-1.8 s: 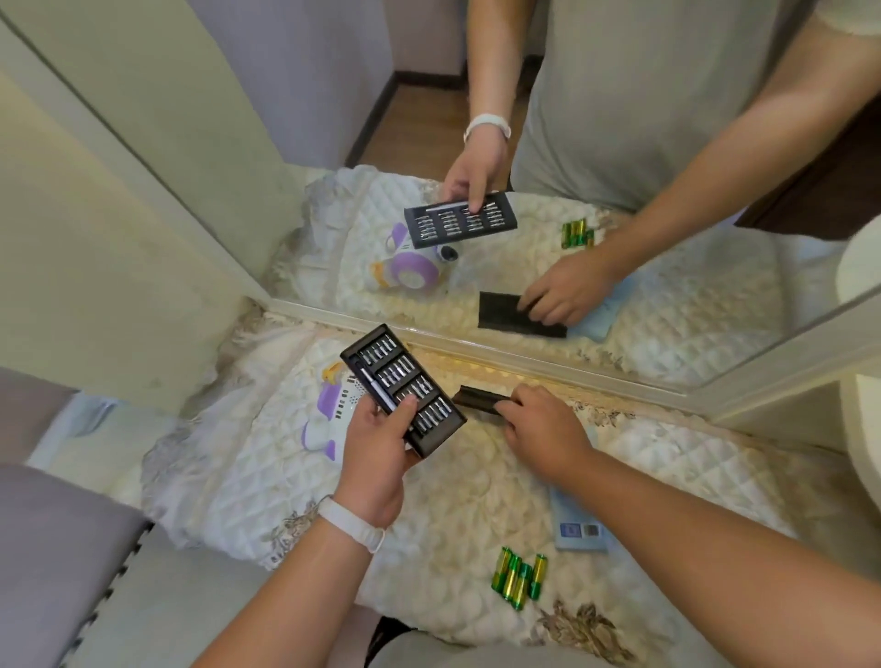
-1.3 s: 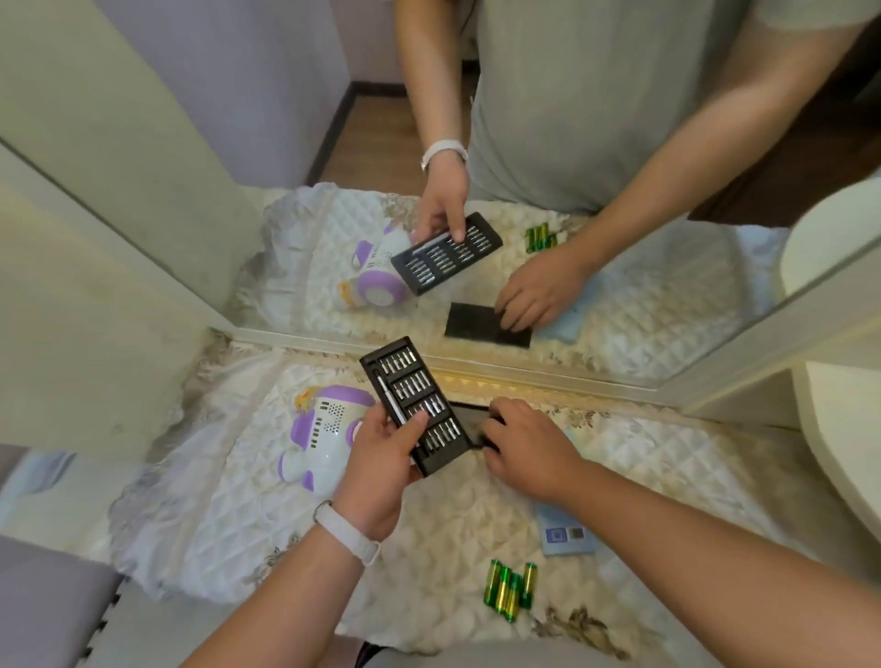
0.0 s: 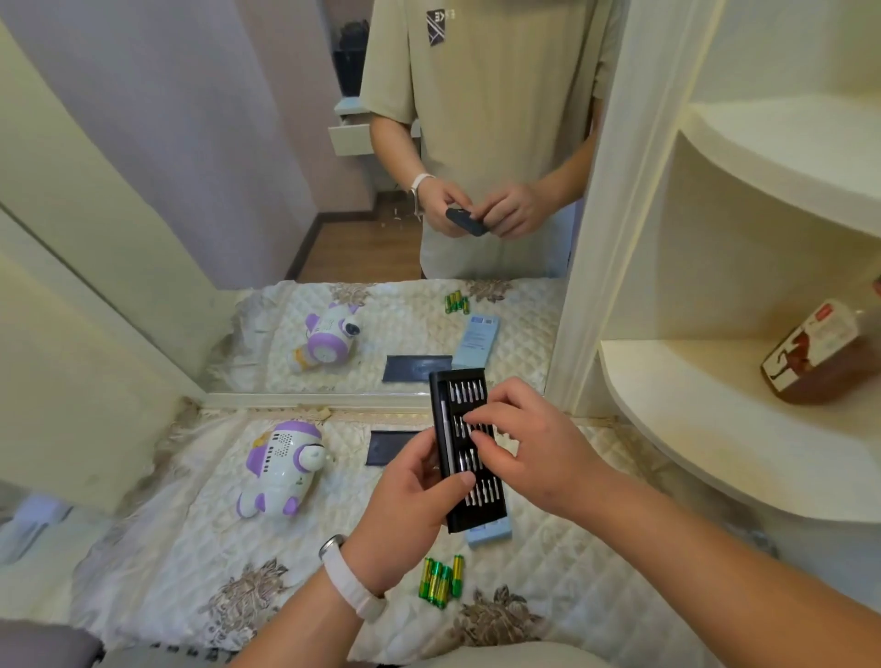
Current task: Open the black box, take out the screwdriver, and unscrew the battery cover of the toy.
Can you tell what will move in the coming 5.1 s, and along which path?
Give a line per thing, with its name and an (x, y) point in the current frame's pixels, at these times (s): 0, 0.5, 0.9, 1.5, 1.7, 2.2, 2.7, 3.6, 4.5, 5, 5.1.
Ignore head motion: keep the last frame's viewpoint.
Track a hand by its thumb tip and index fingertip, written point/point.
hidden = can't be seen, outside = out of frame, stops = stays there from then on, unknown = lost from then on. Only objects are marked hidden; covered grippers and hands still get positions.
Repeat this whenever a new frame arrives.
black screwdriver bit tray: (468, 449) (452, 425) (467, 422) (484, 430) (488, 430) (493, 440) (486, 448) (482, 456) (485, 464) (472, 448) (468, 449)
silver screwdriver handle: (447, 434) (436, 416) (452, 409) (470, 415) (472, 415) (475, 423) (470, 430) (467, 440) (468, 447) (450, 434) (446, 434)
small screwdriver bit: hidden hidden hidden hidden hidden hidden hidden hidden (489, 437) (512, 429) (512, 435)
left hand: (466, 476)/(468, 428) (454, 449)/(457, 407) (466, 445)/(471, 407) (484, 449)/(488, 416) (482, 450)/(488, 419) (489, 456)/(493, 427) (484, 463)/(488, 438) (483, 472)/(487, 445) (478, 483)/(486, 455) (463, 469)/(472, 441) (458, 470)/(469, 442)
right hand: (474, 432)/(463, 416) (460, 407)/(448, 396) (477, 402)/(465, 399) (492, 409)/(488, 411) (494, 408)/(490, 410) (501, 421)/(492, 418) (493, 425)/(498, 434) (488, 436)/(490, 440) (491, 435)/(487, 442) (514, 422)/(508, 422) (510, 430)/(500, 424)

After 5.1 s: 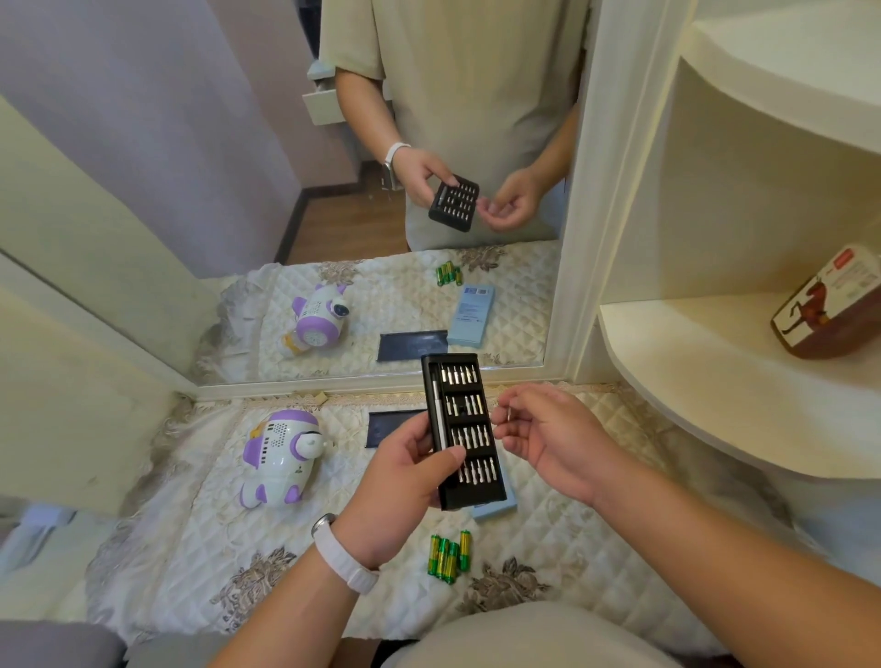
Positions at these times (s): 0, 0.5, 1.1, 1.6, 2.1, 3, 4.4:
black screwdriver bit tray: (464, 430) (428, 426) (376, 431) (377, 427) (371, 412) (403, 492) (402, 487)
silver screwdriver handle: (440, 416) (400, 413) (348, 428) (341, 448) (320, 421) (306, 474) (333, 417)
small screwdriver bit: (509, 412) hidden hidden hidden hidden hidden (360, 401)
left hand: (455, 452)/(465, 423) (420, 446)/(415, 404) (351, 415)/(341, 389) (348, 413)/(352, 388) (330, 404)/(310, 389) (303, 452)/(311, 450) (331, 401)/(339, 393)
right hand: (508, 407)/(496, 402) (426, 421)/(415, 415) (370, 426)/(361, 424) (370, 421)/(370, 420) (365, 409)/(366, 410) (400, 487)/(409, 506) (360, 401)/(367, 400)

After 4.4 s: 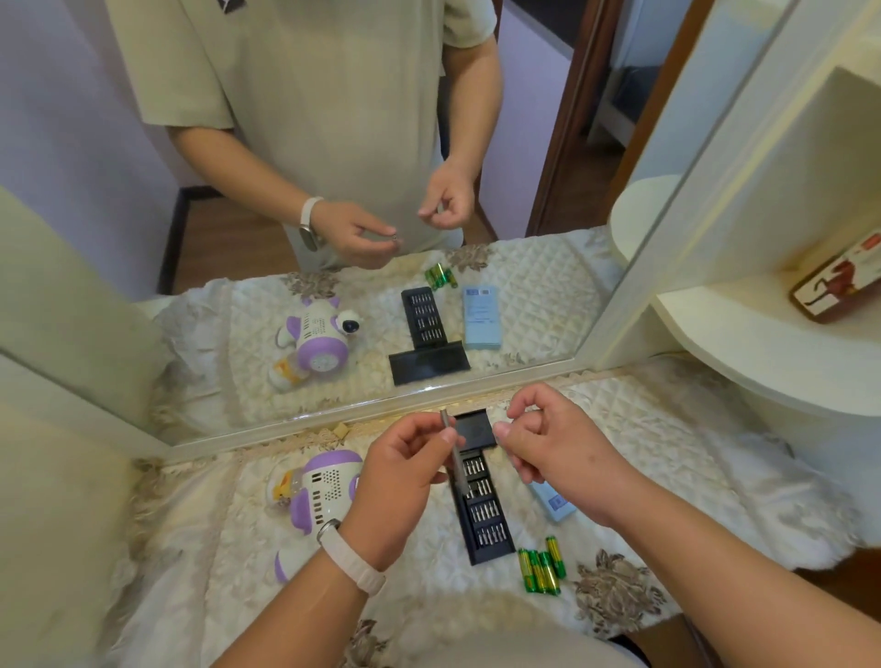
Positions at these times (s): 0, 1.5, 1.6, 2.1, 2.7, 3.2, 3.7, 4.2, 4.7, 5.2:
silver screwdriver handle: (456, 450) (449, 460) (429, 475) (407, 452) (408, 476) (436, 468) (465, 430) (460, 431) (466, 438) (452, 433)
small screwdriver bit: (497, 426) (455, 449) (436, 433) (378, 442) (375, 469) (391, 465) (401, 418) (390, 418) (395, 429) (386, 436)
white and purple bubble toy: (328, 499) (328, 499) (328, 499) (328, 499) (334, 500) (338, 485) (347, 388) (344, 380) (350, 391) (349, 390)
left hand: (448, 432)/(455, 421) (451, 462)/(455, 453) (435, 452)/(437, 441) (386, 449)/(388, 454) (350, 517)/(310, 502) (344, 487)/(309, 484) (347, 399)/(324, 381) (343, 393)/(316, 372) (354, 411)/(315, 378) (358, 417)/(310, 379)
right hand: (497, 426)/(507, 423) (452, 456)/(438, 438) (440, 459)/(433, 428) (403, 451)/(400, 461) (408, 474)/(404, 486) (423, 473)/(415, 476) (448, 434)/(434, 426) (436, 434)/(424, 425) (446, 443)/(433, 437) (426, 410)/(426, 417)

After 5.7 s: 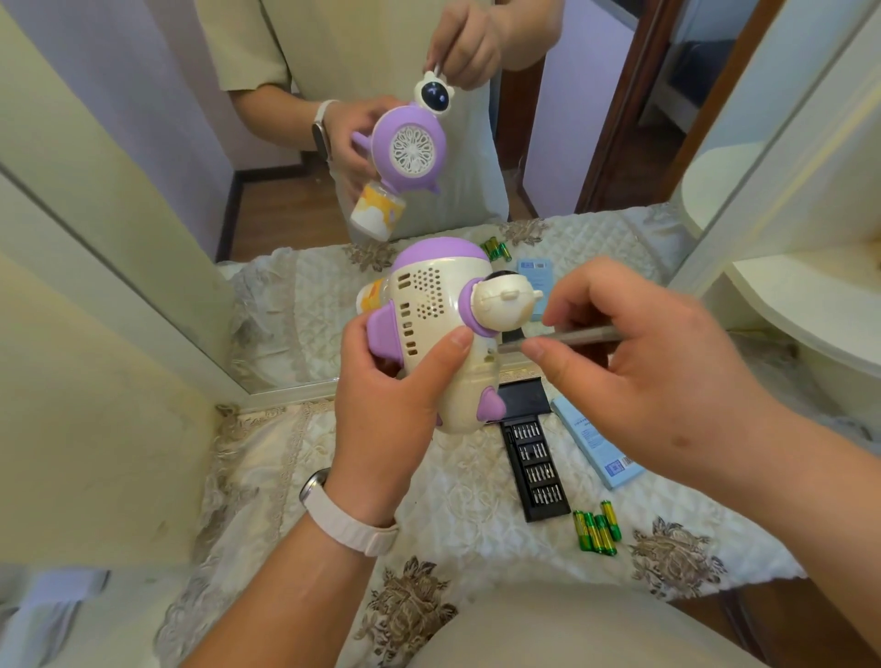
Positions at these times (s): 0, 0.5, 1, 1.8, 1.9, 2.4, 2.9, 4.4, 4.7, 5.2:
silver screwdriver handle: (574, 337) (589, 336) (628, 291) (650, 282) (645, 289) (664, 287) (670, 280) (686, 290) (691, 294) (655, 284)
small screwdriver bit: (502, 347) (499, 342) (521, 318) (542, 309) (537, 311) (553, 310) (553, 304) (582, 318) (592, 316) (562, 316)
white and purple bubble toy: (442, 325) (435, 316) (446, 288) (462, 283) (458, 285) (470, 280) (467, 273) (504, 301) (510, 299) (487, 299)
left hand: (467, 337)/(414, 309) (466, 324)/(407, 303) (477, 304)/(414, 274) (486, 298)/(423, 265) (484, 298)/(419, 265) (503, 289)/(428, 261) (496, 280)/(422, 253) (523, 300)/(457, 284) (528, 309)/(463, 286) (510, 302)/(447, 288)
right hand: (528, 343)/(555, 331) (547, 335)/(570, 320) (567, 292)/(613, 277) (589, 288)/(634, 275) (585, 282)/(625, 285) (599, 287)/(631, 276) (599, 272)/(629, 258) (620, 300)/(641, 274) (629, 305)/(647, 285) (598, 292)/(620, 272)

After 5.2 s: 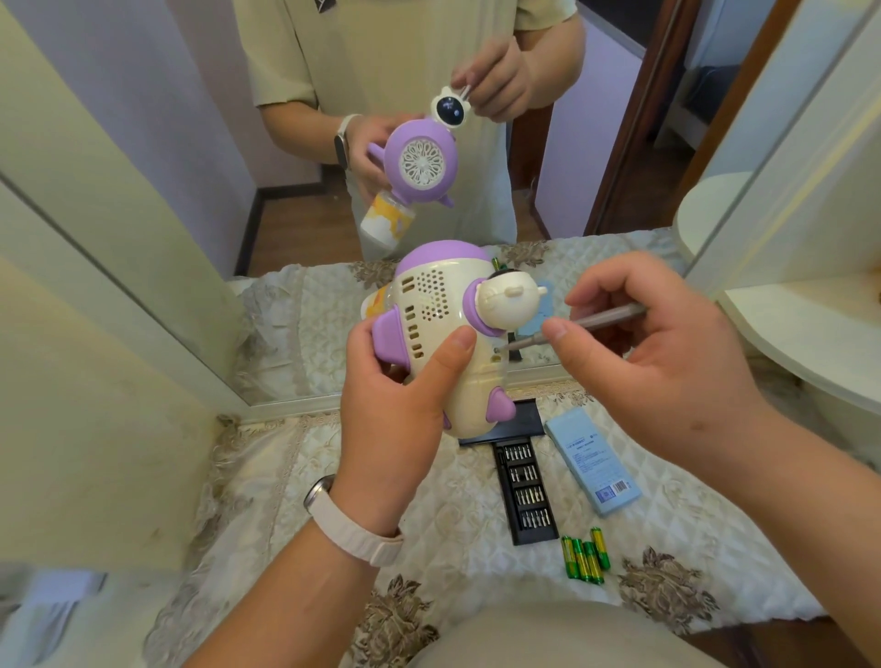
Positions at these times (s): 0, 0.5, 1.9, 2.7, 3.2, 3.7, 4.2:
silver screwdriver handle: (588, 322) (575, 326) (494, 462) (470, 489) stops
small screwdriver bit: (507, 348) (498, 345) (494, 431) (461, 461) stops
white and purple bubble toy: (445, 329) (442, 325) (396, 370) (381, 369) (391, 363) (398, 345) (414, 353)
left hand: (473, 330)/(419, 315) (461, 332)/(421, 310) (401, 369)/(375, 362) (385, 372)/(363, 367) (398, 368)/(369, 356) (433, 368)/(354, 323) (471, 388)/(379, 328)
right hand: (549, 325)/(570, 307) (542, 327)/(555, 314) (492, 466)/(497, 464) (464, 474)/(478, 480) (463, 396)/(459, 398) (456, 386)/(457, 391) (479, 391)/(480, 391)

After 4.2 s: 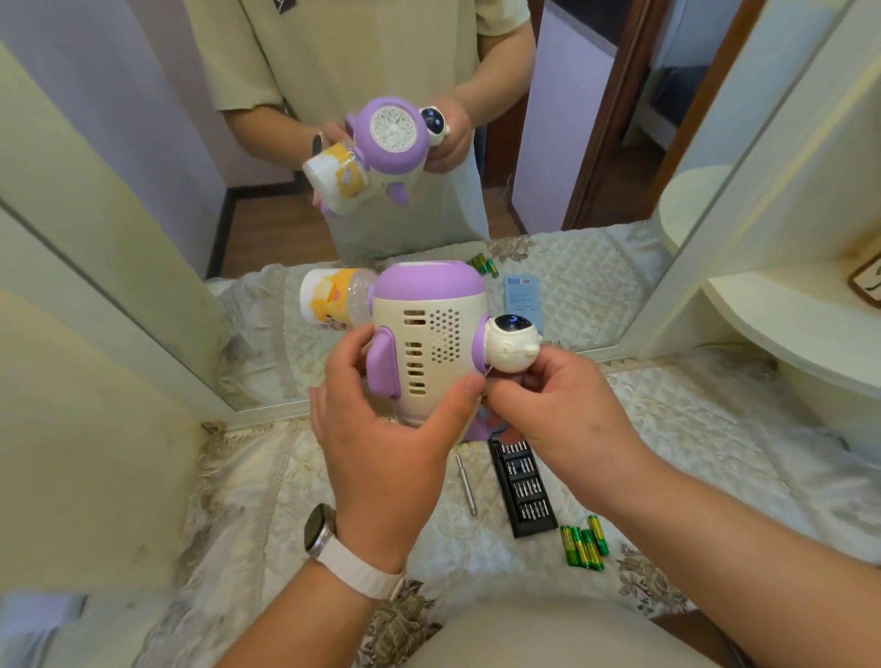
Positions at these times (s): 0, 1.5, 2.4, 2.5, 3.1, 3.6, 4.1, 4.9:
white and purple bubble toy: (428, 344) (395, 387) (498, 333) (534, 331) (744, 308) (781, 353) (689, 359) (593, 371)
left hand: (488, 378)/(390, 319) (410, 388)/(369, 389) (522, 366)/(449, 324) (577, 373)/(483, 318) (797, 396)/(672, 293) (832, 427)/(718, 335) (740, 408)/(632, 355) (633, 407)/(572, 376)
right hand: (487, 383)/(487, 383) (494, 418)/(494, 417) (542, 386)/(511, 322) (574, 397)/(540, 317) (813, 371)/(762, 272) (842, 408)/(813, 314) (748, 384)/(681, 338) (642, 398)/(578, 365)

